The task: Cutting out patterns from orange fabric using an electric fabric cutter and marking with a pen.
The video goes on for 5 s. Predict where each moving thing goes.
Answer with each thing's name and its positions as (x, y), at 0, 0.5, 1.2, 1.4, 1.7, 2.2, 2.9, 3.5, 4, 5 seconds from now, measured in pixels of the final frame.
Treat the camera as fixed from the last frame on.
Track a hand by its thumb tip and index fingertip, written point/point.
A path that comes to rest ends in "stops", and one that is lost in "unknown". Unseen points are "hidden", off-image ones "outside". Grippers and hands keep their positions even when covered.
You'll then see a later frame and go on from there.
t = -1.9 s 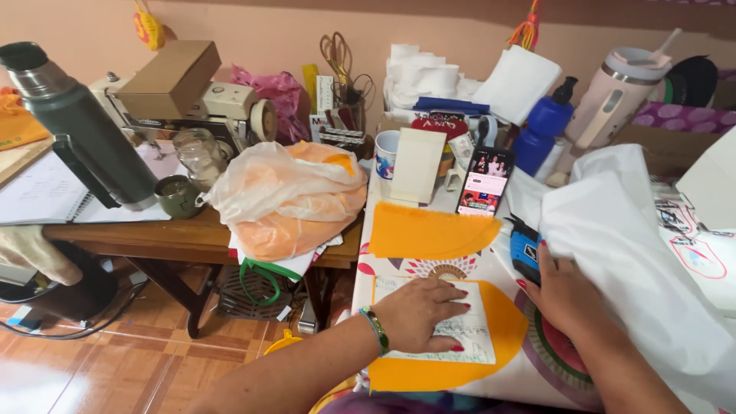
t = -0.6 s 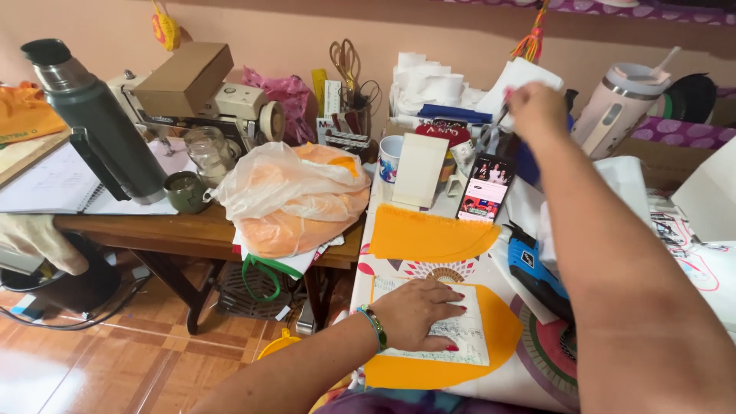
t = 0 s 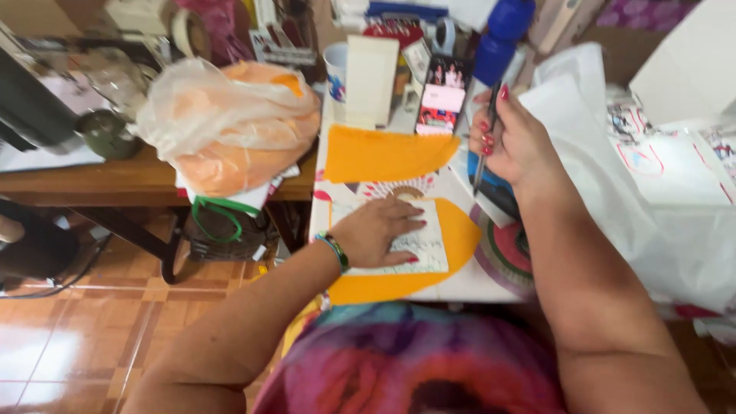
ballpoint pen with black cap: (486, 140) (475, 174) (471, 199) (465, 209) (468, 231) (472, 199) (491, 227) (479, 209) (487, 231) (482, 242)
left hand: (417, 258)/(425, 224) (416, 260)/(428, 225) (416, 261)/(431, 226) (416, 260)/(431, 225) (415, 261)/(431, 226) (416, 261)/(431, 226) (416, 261)/(431, 226) (417, 262)/(432, 227) (418, 263)/(432, 227) (427, 268)/(452, 226)
right hand: (503, 90)/(477, 95) (459, 175)/(469, 174) (444, 200)/(445, 200) (442, 201)/(441, 200) (446, 223)/(445, 224) (444, 197)/(439, 202) (454, 223)/(452, 225) (448, 208)/(446, 215) (454, 234)/(454, 244) (457, 257)/(454, 252)

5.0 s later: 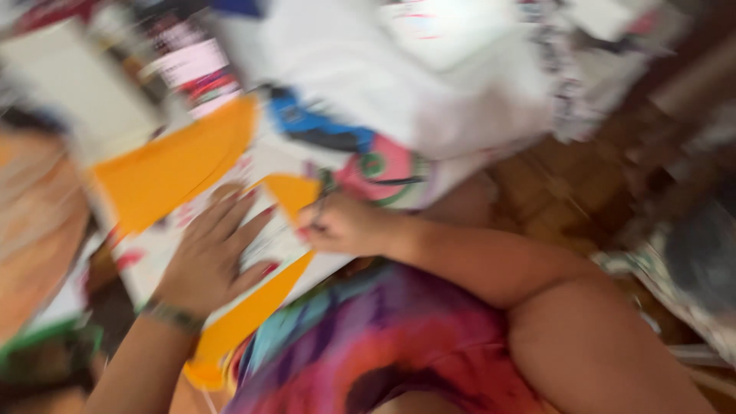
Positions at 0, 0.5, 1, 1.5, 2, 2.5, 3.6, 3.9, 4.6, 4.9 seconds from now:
ballpoint pen with black cap: (319, 202) (308, 198) (316, 203) (337, 212) (283, 253) (229, 297) (288, 239) (272, 249) (308, 221) (332, 189)
right hand: (302, 234)/(298, 230) (315, 232)/(326, 232) (303, 233)/(289, 228) (298, 231)/(283, 223) (252, 282)/(237, 280) (202, 321)/(189, 323) (272, 265)/(269, 267) (261, 268)/(263, 271) (292, 245)/(292, 246) (302, 218)/(294, 221)

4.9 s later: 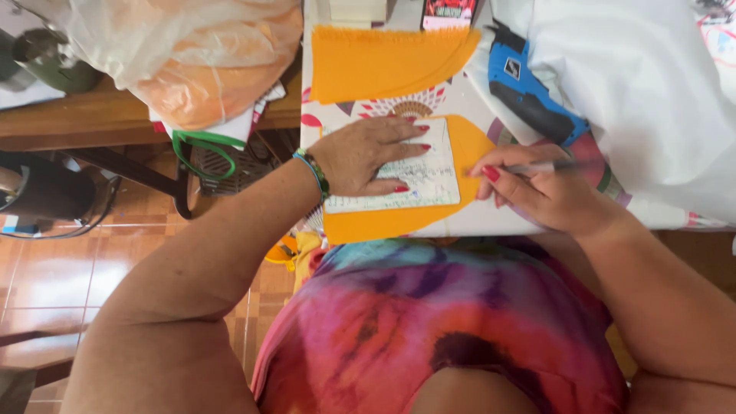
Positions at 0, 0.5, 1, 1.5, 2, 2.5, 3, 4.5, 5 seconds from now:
ballpoint pen with black cap: (534, 168) (478, 190) (480, 187) (476, 187) (477, 195) (477, 195) (476, 178) (412, 83) (346, 100)
paper template with handwriting: (391, 166) (391, 166) (396, 163) (398, 36) (319, 58) stops
orange fabric piece with traced rectangle: (403, 195) (403, 195) (403, 195) (403, 195) (405, 176) (398, 173) (396, 177) (403, 157) (390, 155)
left hand: (406, 188)/(429, 146) (407, 205)/(418, 149) (408, 206)/(419, 163) (356, 40)/(376, 27) (446, 135)/(436, 137) (420, 152)/(414, 138) (403, 158)/(401, 135) (392, 176)/(371, 137) (394, 186)/(362, 167)
right hand: (485, 177)/(471, 175) (463, 179)/(451, 158) (462, 176)/(450, 153) (470, 179)/(452, 148) (463, 189)/(448, 166) (458, 194)/(443, 166) (455, 167)/(452, 149) (402, 94)/(396, 73) (362, 100)/(331, 94)

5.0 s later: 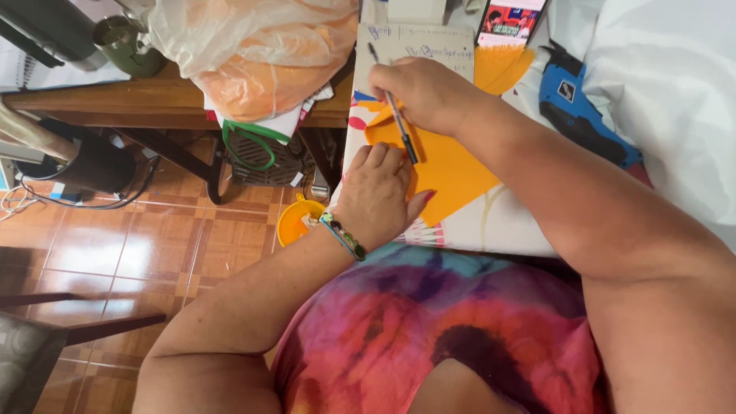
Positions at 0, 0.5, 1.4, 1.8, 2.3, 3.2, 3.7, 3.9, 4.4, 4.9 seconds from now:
ballpoint pen with black cap: (393, 106) (381, 87) (476, 61) stops
orange fabric piece with traced rectangle: (435, 163) (415, 162) (414, 168) stops
blue and black electric fabric cutter: (578, 113) (578, 113) (566, 101) (585, 99) (600, 217) (605, 196) (590, 219) (592, 200) stops
left hand: (436, 194)/(406, 173) (440, 236)/(415, 188) (458, 209)/(477, 178) (458, 216)/(478, 185) (452, 221)/(467, 195) (456, 226)/(465, 191) (457, 227)/(466, 191) (458, 226)/(466, 191) (460, 225)/(466, 190) (462, 233)/(466, 190)
right hand: (412, 108)/(384, 99) (397, 62)/(396, 59) (562, 134)/(594, 95) (582, 147)/(607, 110) (637, 264)/(619, 201) (633, 232)/(615, 195) (621, 256)/(595, 208) (631, 238)/(612, 208) (624, 231)/(608, 193) (616, 233)/(607, 198)

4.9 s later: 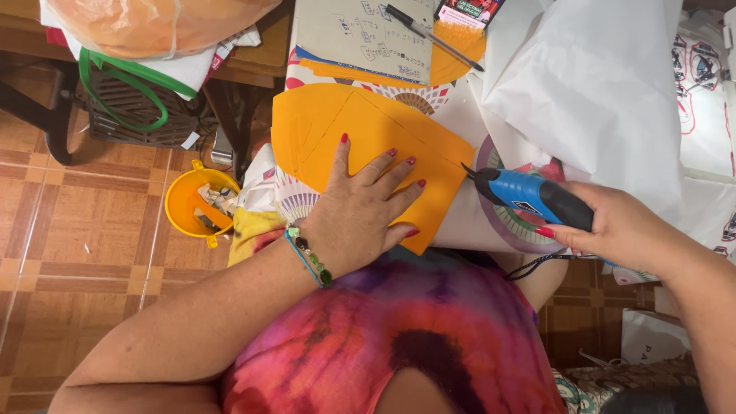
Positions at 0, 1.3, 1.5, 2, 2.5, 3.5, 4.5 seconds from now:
blue and black electric fabric cutter: (531, 198) (533, 198) (533, 197) (533, 197) (531, 194) (527, 191) (521, 186)
right hand: (551, 234)/(542, 200) (554, 234)/(545, 202) (552, 234)/(542, 199) (550, 232)/(541, 195) (551, 229)/(542, 202) (549, 226)/(544, 205) (540, 223)/(530, 194)

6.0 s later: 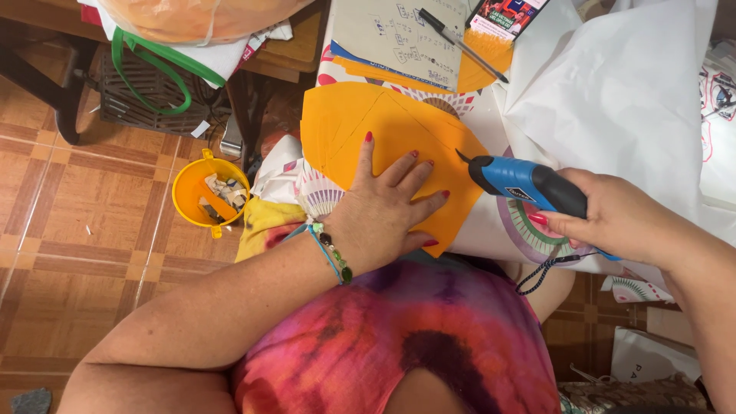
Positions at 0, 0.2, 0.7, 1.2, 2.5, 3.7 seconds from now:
blue and black electric fabric cutter: (528, 185) (526, 185) (522, 181) (517, 178) (492, 159) (473, 135)
left hand: (433, 242)/(447, 193) (431, 242)/(447, 193) (446, 222)/(462, 191) stops
right hand: (544, 225)/(542, 203) (545, 222)/(541, 202) (543, 220)/(537, 202) (537, 216)/(534, 196) (507, 196)/(509, 177) (481, 167)/(485, 153)

